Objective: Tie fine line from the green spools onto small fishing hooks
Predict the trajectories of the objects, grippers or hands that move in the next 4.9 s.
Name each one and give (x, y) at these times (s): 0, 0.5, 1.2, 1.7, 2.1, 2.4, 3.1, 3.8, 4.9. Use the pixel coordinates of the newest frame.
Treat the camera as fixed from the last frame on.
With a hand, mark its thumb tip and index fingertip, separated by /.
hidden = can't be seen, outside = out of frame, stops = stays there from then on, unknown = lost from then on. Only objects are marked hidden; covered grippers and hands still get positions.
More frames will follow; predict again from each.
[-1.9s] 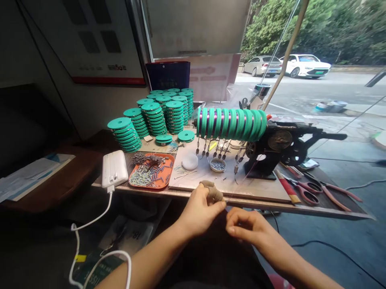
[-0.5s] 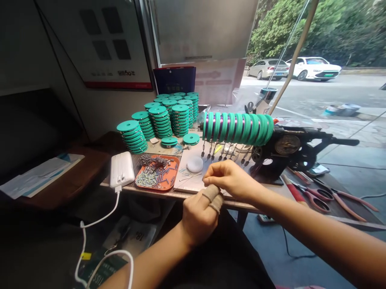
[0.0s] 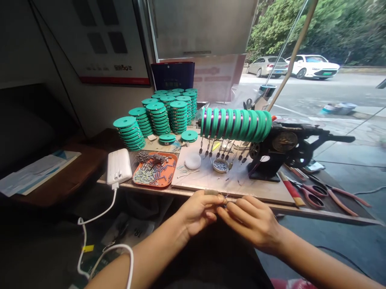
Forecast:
fine pink fishing line: hidden hidden hidden hidden hidden hidden (239, 195) (249, 176) (244, 187)
left hand: (228, 201)/(222, 200) (219, 201)/(227, 201) (227, 199)/(222, 199) (217, 202)/(225, 201) (219, 198)/(223, 201) (227, 201)/(223, 202) (230, 205)/(231, 209) (229, 201)/(230, 205) (236, 205)/(229, 205)
right hand: (232, 216)/(223, 213) (227, 215)/(228, 225) (233, 214)/(222, 213) (225, 205)/(228, 214) (211, 179)/(210, 182) (235, 217)/(225, 215) (236, 223)/(234, 225) (233, 201)/(232, 209) (249, 213)/(243, 210)

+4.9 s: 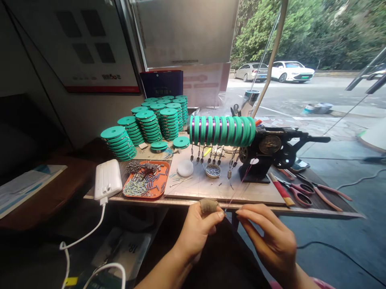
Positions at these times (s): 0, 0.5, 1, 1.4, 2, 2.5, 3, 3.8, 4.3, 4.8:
fine pink fishing line: (235, 193) (235, 192) (238, 189) (239, 189) (238, 189) (238, 188) (237, 191) (242, 185) (230, 196) (240, 184)
left hand: (228, 213)/(222, 213) (227, 213)/(223, 214) (230, 215)/(226, 215) (232, 217)/(226, 214) (232, 215)/(227, 213) (230, 216)/(227, 216) (224, 225)/(224, 216) (230, 218)/(228, 215) (227, 213)/(227, 211) (228, 214)/(229, 215)
right hand: (242, 220)/(235, 218) (242, 220)/(236, 218) (234, 211)/(231, 211) (243, 215)/(229, 210) (238, 219)/(226, 213) (228, 209)/(227, 209) (226, 212)/(224, 216) (224, 211)/(221, 215) (221, 221)/(216, 222) (241, 195)/(240, 205)

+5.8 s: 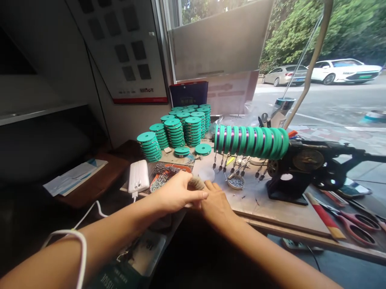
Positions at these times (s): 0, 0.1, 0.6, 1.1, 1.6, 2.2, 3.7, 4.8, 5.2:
pink-handled pliers: (361, 205) (361, 205) (361, 205) (361, 205) (361, 205) (361, 205) outside (259, 244) outside
fine pink fishing line: (239, 201) (236, 200) (221, 196) (225, 200) (226, 199) (226, 199) (227, 213) (225, 214) (230, 213)
left hand: (216, 197)/(205, 203) (215, 194)/(203, 197) (216, 203)/(214, 205) (217, 209)/(220, 212) (218, 208)/(220, 211) (218, 209)/(221, 212) (223, 243)/(222, 242) (240, 279)/(231, 269) (235, 253)/(234, 251)
right hand: (197, 195)/(195, 199) (195, 197)/(192, 200) (181, 288)/outside (245, 216)/(247, 213) (247, 214)/(249, 212) (245, 218)/(248, 215) (352, 248)/(345, 245) (261, 269)/(255, 258) outside

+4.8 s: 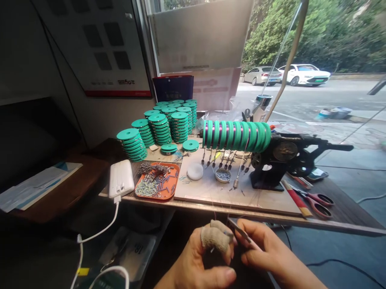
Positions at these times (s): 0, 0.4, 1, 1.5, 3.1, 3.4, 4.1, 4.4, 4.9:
pink-handled pliers: (247, 239) (357, 206) (333, 203) stops
pink-handled scissors: (312, 200) (312, 200) (312, 200) (312, 200) hidden (254, 251) (236, 237) stops
red stick lighter with yellow end: (297, 200) (297, 200) (278, 215) (236, 178) (294, 201) stops
left hand: (233, 280)/(223, 270) (226, 252)/(224, 249) (234, 263)/(236, 266) (234, 191)/(237, 183) (218, 218)/(216, 221) (216, 223)/(213, 225) stops
right hand: (250, 262)/(244, 252) (355, 203)/(360, 204) (279, 222)/(264, 204) (238, 186)/(227, 183) unknown

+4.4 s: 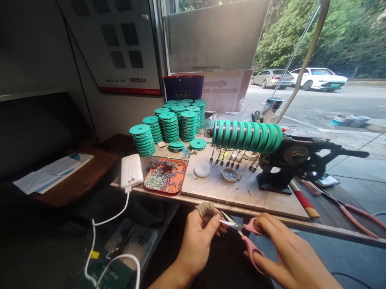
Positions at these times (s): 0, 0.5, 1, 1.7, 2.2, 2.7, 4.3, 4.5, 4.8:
pink-handled scissors: (242, 230) (241, 228) (244, 230) (244, 228) (256, 226) (245, 227) hidden (313, 200) (313, 200)
left hand: (224, 214)/(223, 218) (224, 213)/(221, 216) (223, 216)/(221, 219) (223, 216)/(222, 219) (224, 213)/(223, 218) (222, 214)/(222, 218) (227, 213)/(214, 193) (228, 214)/(217, 195) (228, 207)/(228, 207)
right hand: (257, 246)/(254, 238) (255, 244)/(253, 234) (256, 244)/(263, 249) (257, 241)/(266, 248) (261, 238)/(269, 240) (258, 239)/(262, 239) unknown

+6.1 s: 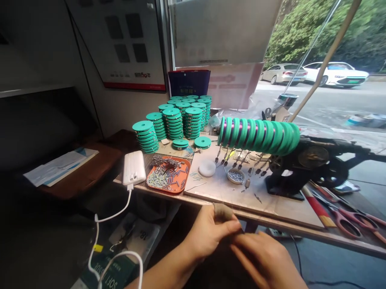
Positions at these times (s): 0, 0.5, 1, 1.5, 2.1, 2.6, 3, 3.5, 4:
left hand: (246, 224)/(240, 226) (183, 218)/(182, 220) (195, 179)/(194, 182) (220, 228)/(213, 216) (224, 237)/(221, 218) (220, 229)/(216, 225) (220, 231)/(218, 229) (222, 238)/(223, 238) (229, 260)/(230, 255)
right hand: (244, 244)/(236, 251) (218, 243)/(215, 253) (215, 245)/(213, 253) (228, 227)/(227, 230) (230, 228)/(227, 233) (230, 230)/(227, 236) (230, 230)/(226, 234) (235, 230)/(233, 228) (234, 235)/(233, 227)

